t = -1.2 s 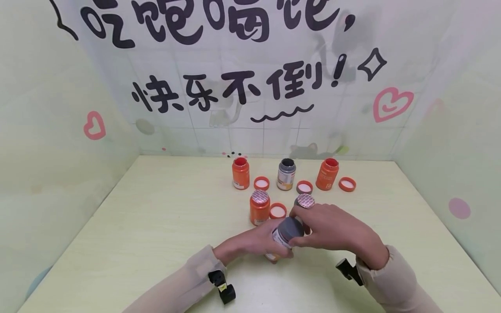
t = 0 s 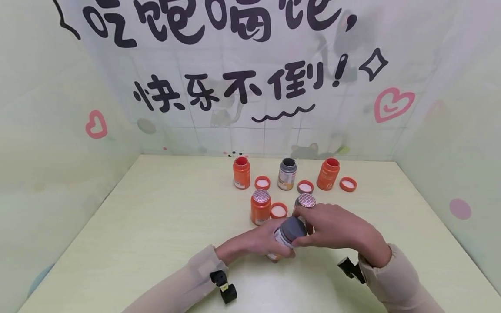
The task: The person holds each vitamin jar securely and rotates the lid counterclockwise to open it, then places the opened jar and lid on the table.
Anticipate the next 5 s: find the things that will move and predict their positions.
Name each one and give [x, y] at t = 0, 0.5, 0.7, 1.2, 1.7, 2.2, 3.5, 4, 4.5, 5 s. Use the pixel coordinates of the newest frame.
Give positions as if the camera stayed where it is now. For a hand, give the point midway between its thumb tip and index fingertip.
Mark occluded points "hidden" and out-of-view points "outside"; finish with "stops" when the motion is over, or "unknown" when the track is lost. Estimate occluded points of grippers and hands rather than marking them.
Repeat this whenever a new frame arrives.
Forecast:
grey vitamin jar with white and orange label: [281, 242] [282, 242] [282, 241] [281, 242] [281, 242] [283, 241] [218, 202] [199, 193] stops
grey jar lid: [293, 228] [294, 228] [294, 228] [294, 226] [295, 226] [296, 226] [281, 223] [225, 193] [223, 198] [221, 208]
left hand: [291, 242] [292, 242] [292, 240] [292, 240] [293, 239] [293, 239] [224, 198] [203, 189] stops
right hand: [287, 235] [289, 236] [283, 233] [282, 230] [283, 230] [284, 234] [267, 227] [213, 193] [213, 199] [214, 207]

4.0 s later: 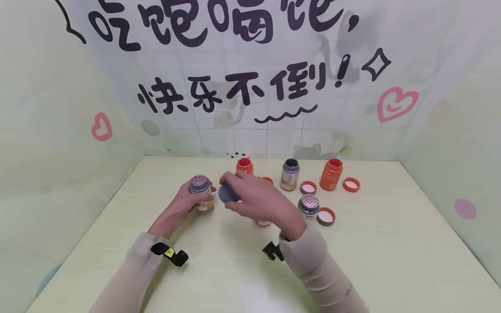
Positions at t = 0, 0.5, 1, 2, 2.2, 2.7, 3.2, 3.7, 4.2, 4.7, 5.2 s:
grey jar lid: [229, 194] [226, 198] [224, 208] [229, 211] stops
left hand: [207, 190] [203, 193] [205, 193] [205, 193] [205, 193] [204, 198] stops
right hand: [216, 194] [216, 199] [218, 208] [204, 216] [204, 223] [240, 228] [267, 209] [271, 200] [279, 188] [283, 188] [283, 192]

